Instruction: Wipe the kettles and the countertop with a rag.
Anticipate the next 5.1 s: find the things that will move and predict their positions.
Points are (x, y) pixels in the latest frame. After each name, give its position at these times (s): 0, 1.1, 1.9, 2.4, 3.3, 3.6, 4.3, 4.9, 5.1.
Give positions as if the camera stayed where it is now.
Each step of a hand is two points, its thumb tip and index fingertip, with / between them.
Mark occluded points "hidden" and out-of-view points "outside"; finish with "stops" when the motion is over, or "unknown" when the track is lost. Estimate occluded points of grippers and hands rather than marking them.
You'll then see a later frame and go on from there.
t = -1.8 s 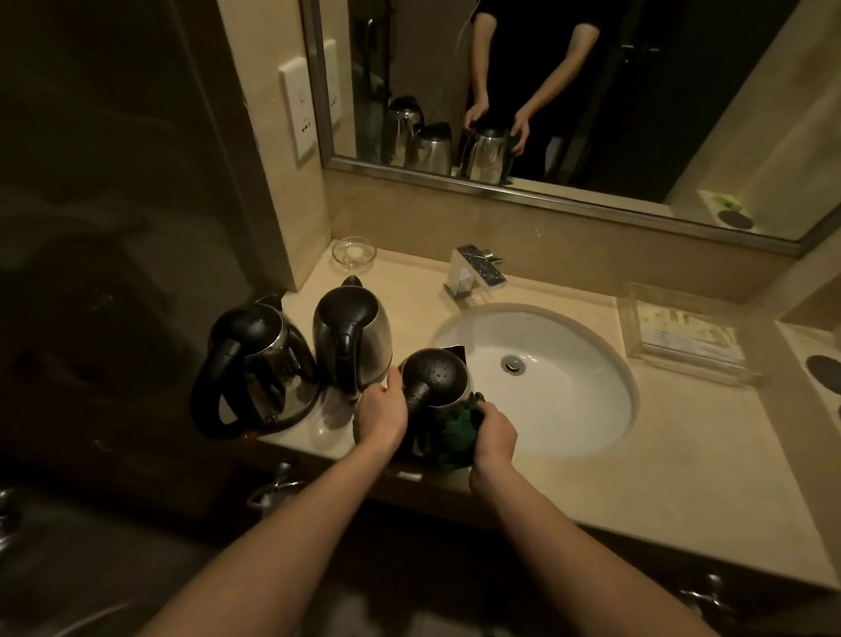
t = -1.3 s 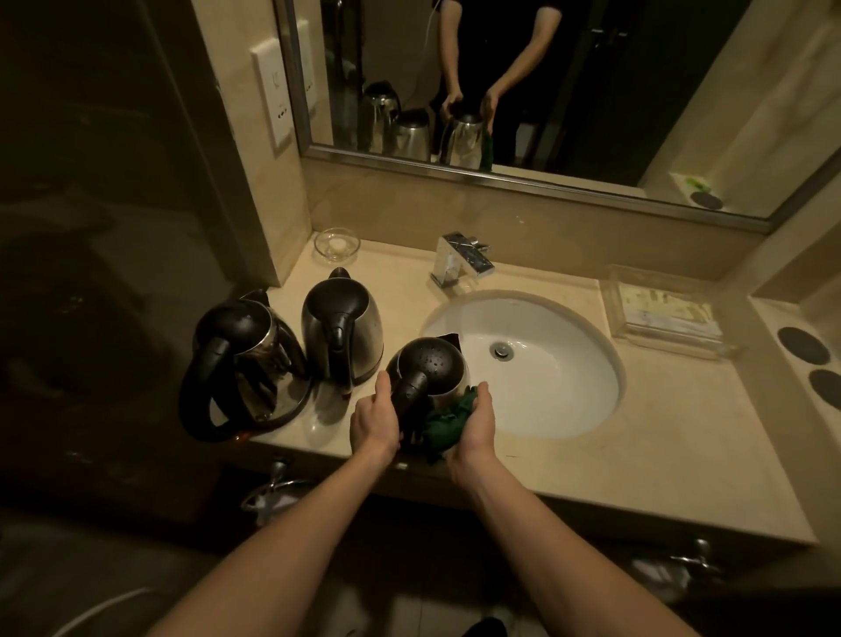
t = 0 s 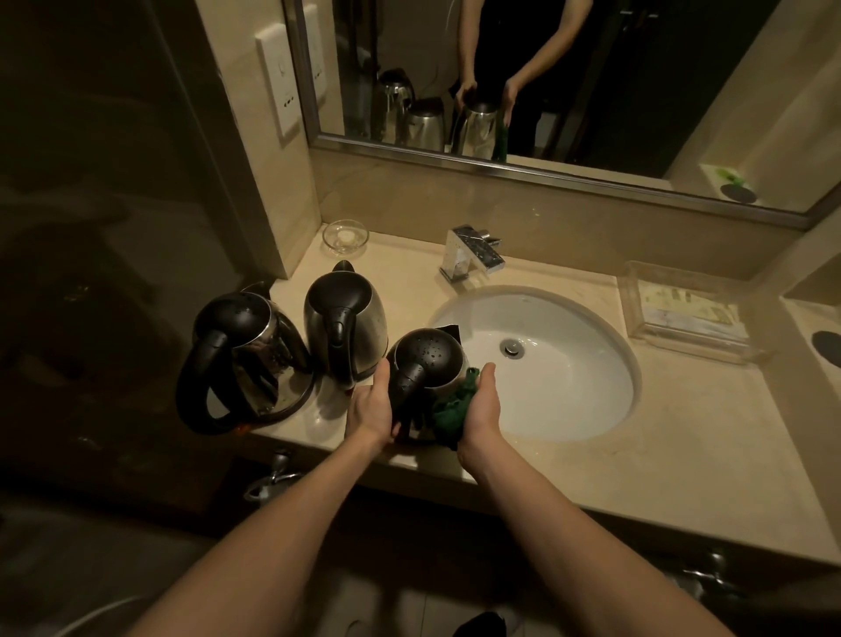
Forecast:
green rag: (452, 410) (461, 410) (464, 411) (469, 405) (474, 372) (469, 359) (406, 340) (475, 386) (468, 406)
left hand: (382, 357)/(394, 400) (364, 345)/(382, 389) (372, 341)/(377, 388) (374, 339)/(376, 385) (369, 341)/(371, 383) (366, 342)/(369, 382) (368, 341)/(369, 384) (366, 339)/(369, 383) (362, 337)/(369, 380)
right hand: (486, 363)/(445, 371) (486, 360)/(451, 378) (490, 356)/(452, 379) (490, 347)/(453, 368) (485, 312)/(441, 347) (470, 304)/(431, 342) (423, 304)/(407, 345) (476, 326)/(440, 359) (479, 356)/(453, 372)

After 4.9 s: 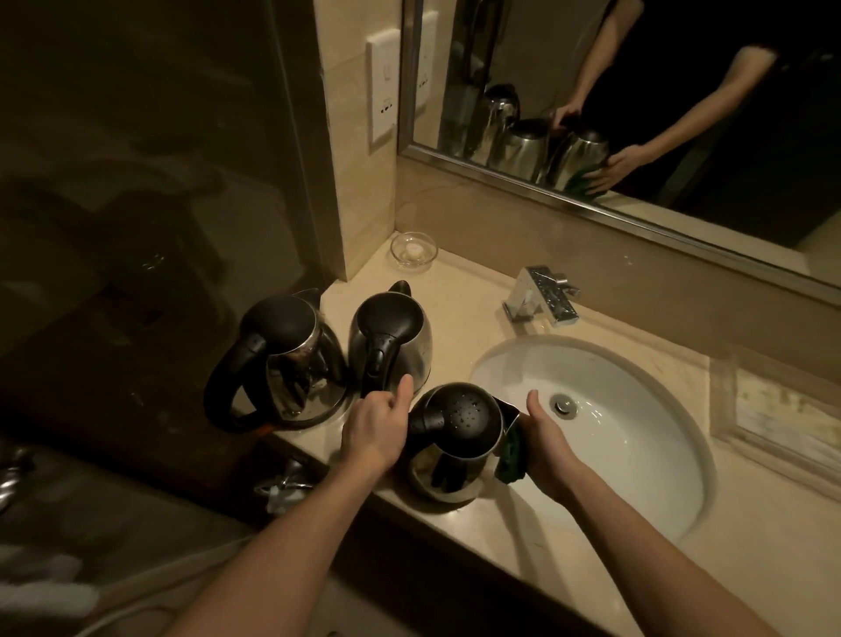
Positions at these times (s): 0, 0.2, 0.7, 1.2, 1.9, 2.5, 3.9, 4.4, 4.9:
shiny steel kettle with black lid: (453, 443) (453, 444) (435, 440) (430, 445) (433, 445) (452, 444) (503, 319) (496, 270) (491, 267)
green rag: (513, 454) (500, 478) (498, 431) (483, 401) (480, 396) (531, 500) (539, 438) (535, 430) (541, 412)
left hand: (405, 375)/(397, 424) (401, 372)/(397, 420) (410, 374)/(401, 424) (411, 374)/(405, 425) (412, 372)/(405, 425) (405, 372)/(403, 423) (443, 277)/(464, 315) (440, 243)/(461, 277) (442, 247)/(453, 271)
right hand: (530, 387)/(481, 411) (525, 428)/(491, 431) (435, 499)/(463, 434) (439, 453)/(453, 392) (443, 425)/(459, 376) (591, 472)/(565, 474) (557, 385)/(550, 406) (601, 396)/(596, 417) (551, 366)/(536, 386)

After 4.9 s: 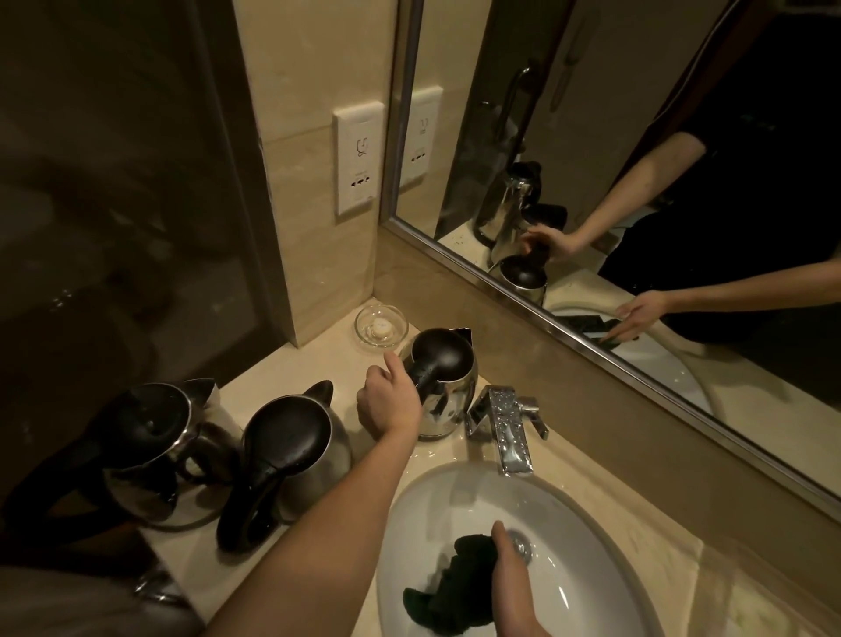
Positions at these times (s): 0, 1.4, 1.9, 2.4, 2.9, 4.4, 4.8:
brushed steel kettle with black lid: (293, 460) (296, 469) (302, 517) (305, 517) (308, 518) (304, 532) (304, 536)
green rag: (459, 587) outside (273, 609) (268, 628) (259, 625) (342, 598) (345, 597)
left hand: (385, 350)/(398, 377) (245, 461)/(271, 499) (234, 506)/(269, 554) (234, 504)/(268, 549) (238, 496)/(267, 541) (226, 476)/(220, 538) (230, 468)/(247, 516)
right hand: (489, 524)/(463, 547) (420, 589)/(389, 599) (320, 569)/(285, 556) (322, 563)/(290, 548) (322, 559)/(300, 538) (407, 483)/(373, 475) (413, 480)/(362, 480)

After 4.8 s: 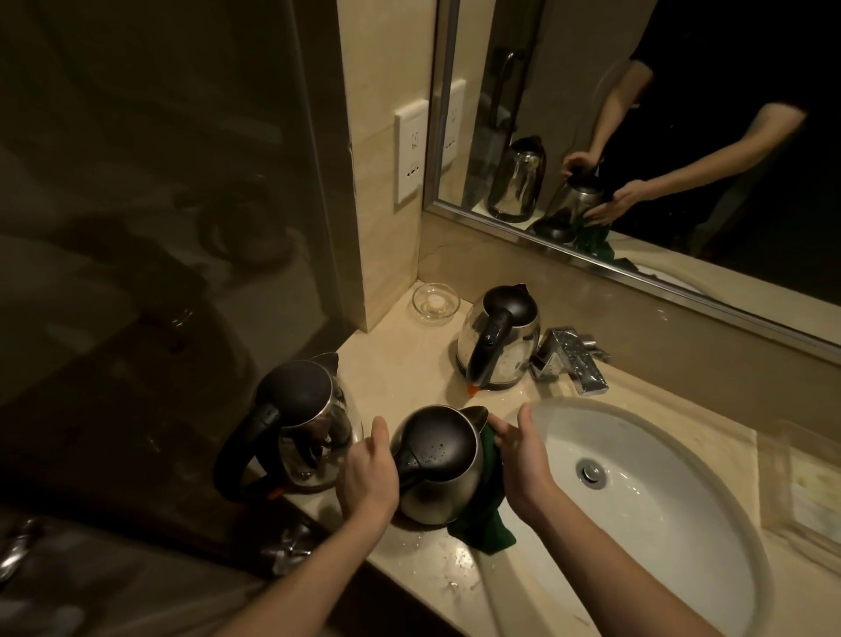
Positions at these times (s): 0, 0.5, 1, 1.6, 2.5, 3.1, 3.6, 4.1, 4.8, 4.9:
brushed steel kettle with black lid: (439, 465) (441, 477) (442, 479) (442, 480) (413, 508) (439, 481) (439, 468) (435, 419) (431, 356) (431, 356)
green rag: (485, 506) (492, 519) (496, 506) (495, 486) (455, 461) (468, 420) (541, 519) (519, 491) (492, 450) (492, 451)
left hand: (373, 416)/(392, 455) (389, 409)/(379, 458) (388, 405)/(378, 457) (386, 403)/(384, 453) (393, 401)/(387, 435) (389, 400)/(382, 432) (366, 409)/(381, 447) (356, 389)/(376, 418) (361, 338)/(388, 372) (366, 334)/(388, 371)
right hand: (519, 404)/(471, 417) (502, 405)/(460, 431) (471, 389)/(438, 426) (446, 401)/(430, 422) (428, 596)/(416, 522) (464, 452)/(473, 411) (588, 460)/(557, 464) (538, 420)/(525, 437) (498, 449)/(496, 438) (470, 459)/(472, 441)

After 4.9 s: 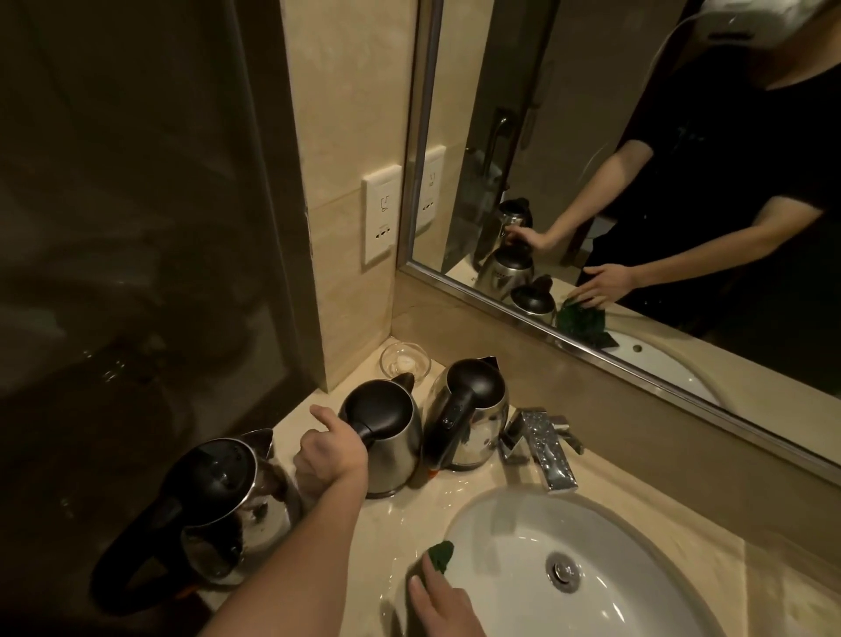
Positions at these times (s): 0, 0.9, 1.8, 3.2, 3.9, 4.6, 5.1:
large polished kettle with black handle: (219, 512) (230, 513) (259, 532) (395, 565) (392, 570) (383, 573) (372, 572)
green rag: (439, 558) (387, 636) (384, 604) outside outside (421, 618) (429, 608)
left hand: (310, 408)/(333, 449) (138, 525)/(127, 523) (199, 554)/(186, 587) (338, 569)/(355, 619) (338, 566)/(344, 631) (326, 548)/(324, 616) (309, 534)/(300, 604)
right hand: (411, 570)/(420, 541) outside/(328, 596) (373, 636)/(404, 589) (405, 631)/(424, 597) (405, 615)/(430, 570) (448, 562)/(399, 549) (470, 548)/(436, 531)

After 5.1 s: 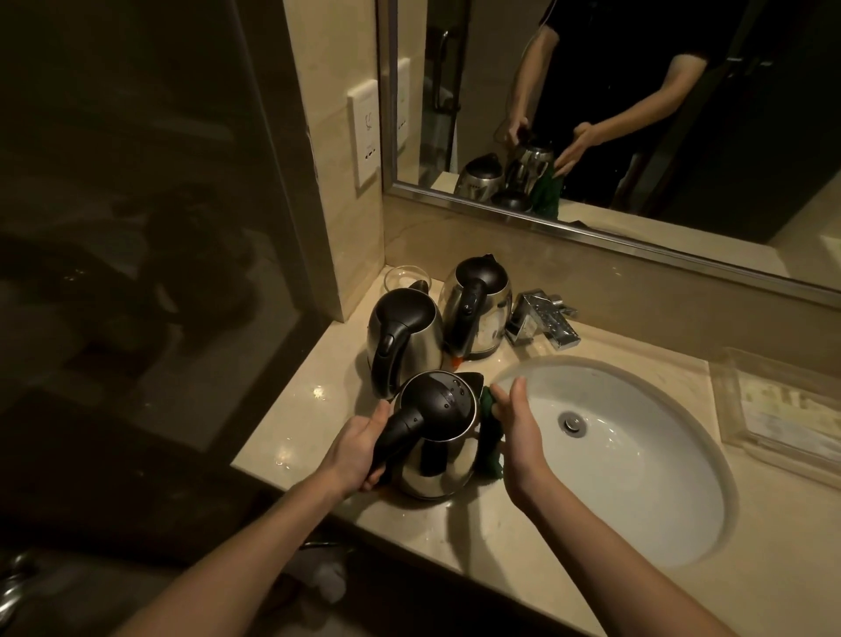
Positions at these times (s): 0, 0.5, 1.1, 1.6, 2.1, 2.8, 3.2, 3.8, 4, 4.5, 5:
large polished kettle with black handle: (435, 432) (435, 428) (425, 424) (421, 418) (421, 421) (416, 439) (412, 451) (411, 457) (387, 471) stops
green rag: (490, 436) (489, 443) (483, 442) (481, 438) (481, 439) (475, 438) (471, 458) (459, 472) (465, 504) (441, 392) (450, 401)
left hand: (386, 400)/(391, 455) (363, 384)/(384, 424) (362, 368)/(364, 411) (365, 366)/(363, 409) (366, 365)/(364, 408) (350, 388)/(368, 424) (354, 398)/(372, 432) (358, 399)/(367, 425) (335, 387)/(341, 414) (277, 381)/(269, 411) (282, 393)/(269, 421)
right hand: (515, 382)/(480, 387) (510, 378)/(477, 393) (500, 360)/(455, 380) (460, 342)/(430, 373) (457, 351)/(431, 383) (496, 374)/(471, 394) (489, 405)/(470, 415) (471, 401)/(443, 412) (427, 396)/(445, 365) (379, 430)/(411, 367) (420, 452)/(441, 392)

